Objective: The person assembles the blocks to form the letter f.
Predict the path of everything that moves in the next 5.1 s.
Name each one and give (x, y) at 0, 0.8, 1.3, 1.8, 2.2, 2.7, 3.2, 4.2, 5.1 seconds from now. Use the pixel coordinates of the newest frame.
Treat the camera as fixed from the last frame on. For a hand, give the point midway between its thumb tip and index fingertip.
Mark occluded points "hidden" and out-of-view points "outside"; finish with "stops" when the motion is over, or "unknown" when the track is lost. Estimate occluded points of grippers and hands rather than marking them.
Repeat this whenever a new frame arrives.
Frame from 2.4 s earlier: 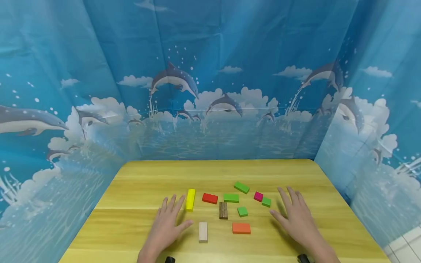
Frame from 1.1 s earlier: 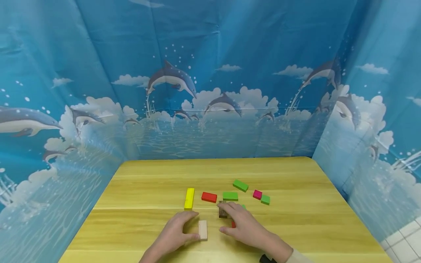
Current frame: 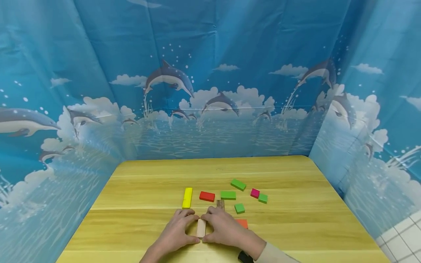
pale wooden block: (201, 228) (215, 236) (219, 242) stops
left hand: (207, 229) (221, 238) (224, 245) (224, 244) (218, 234) (203, 204) (197, 197) (197, 199) (203, 202)
right hand: (207, 231) (220, 238) (225, 243) stops

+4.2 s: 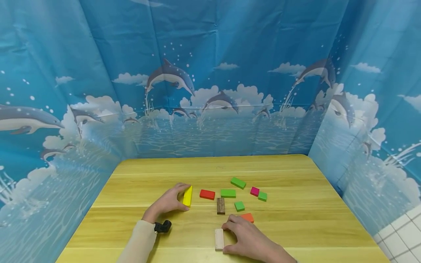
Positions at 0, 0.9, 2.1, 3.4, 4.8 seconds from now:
long yellow block: (187, 197) (194, 200) (212, 210) (217, 216) (218, 217)
left hand: (197, 196) (203, 200) (221, 210) (224, 214) (225, 220)
right hand: (228, 241) (228, 241) (228, 240) (228, 241) (231, 207)

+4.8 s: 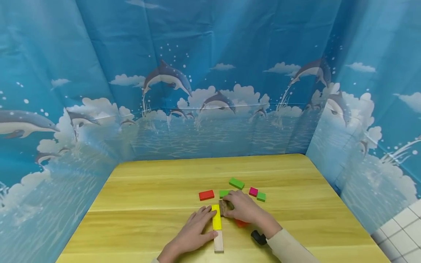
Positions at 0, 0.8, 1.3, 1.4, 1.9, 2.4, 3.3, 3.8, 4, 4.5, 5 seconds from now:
dark brown wooden block: (224, 207) (224, 204) (224, 203) (224, 202) (223, 199) (219, 196) (215, 196) stops
right hand: (229, 207) (230, 203) (230, 203) (230, 202) (229, 198) (225, 195) stops

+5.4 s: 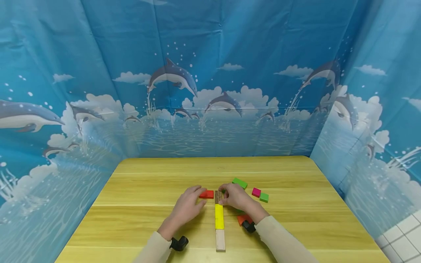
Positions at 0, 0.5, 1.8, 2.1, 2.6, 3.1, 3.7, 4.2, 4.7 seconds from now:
green rectangular block: hidden hidden (228, 188) (228, 188) (227, 189) (228, 189) (232, 193) (232, 197) (229, 196)
left hand: (214, 196) (218, 202) (227, 214) unknown
right hand: (225, 197) (225, 196) (234, 186) (234, 187) (235, 190) (236, 189) (239, 193) (239, 196) (236, 196)

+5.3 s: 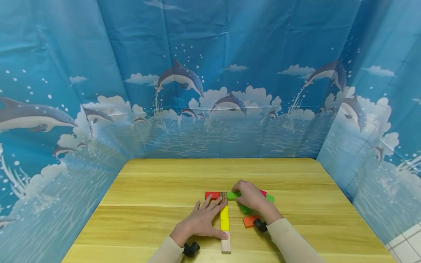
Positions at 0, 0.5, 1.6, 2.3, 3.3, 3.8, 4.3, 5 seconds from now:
orange block: (250, 221) (250, 221) (250, 221) (251, 222) (252, 223) (251, 224) (249, 219) (243, 204)
right hand: (240, 196) (242, 193) (249, 210) (257, 221) (257, 224) (255, 223) (253, 216) (247, 202)

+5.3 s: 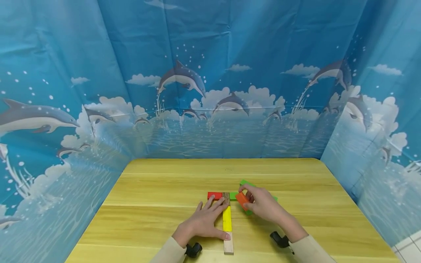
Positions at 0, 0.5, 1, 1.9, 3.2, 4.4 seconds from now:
orange block: (243, 201) (238, 193) (233, 187) (225, 182) (225, 186) (225, 187)
right hand: (247, 199) (243, 192) (238, 185) (231, 180) (231, 185) (249, 180)

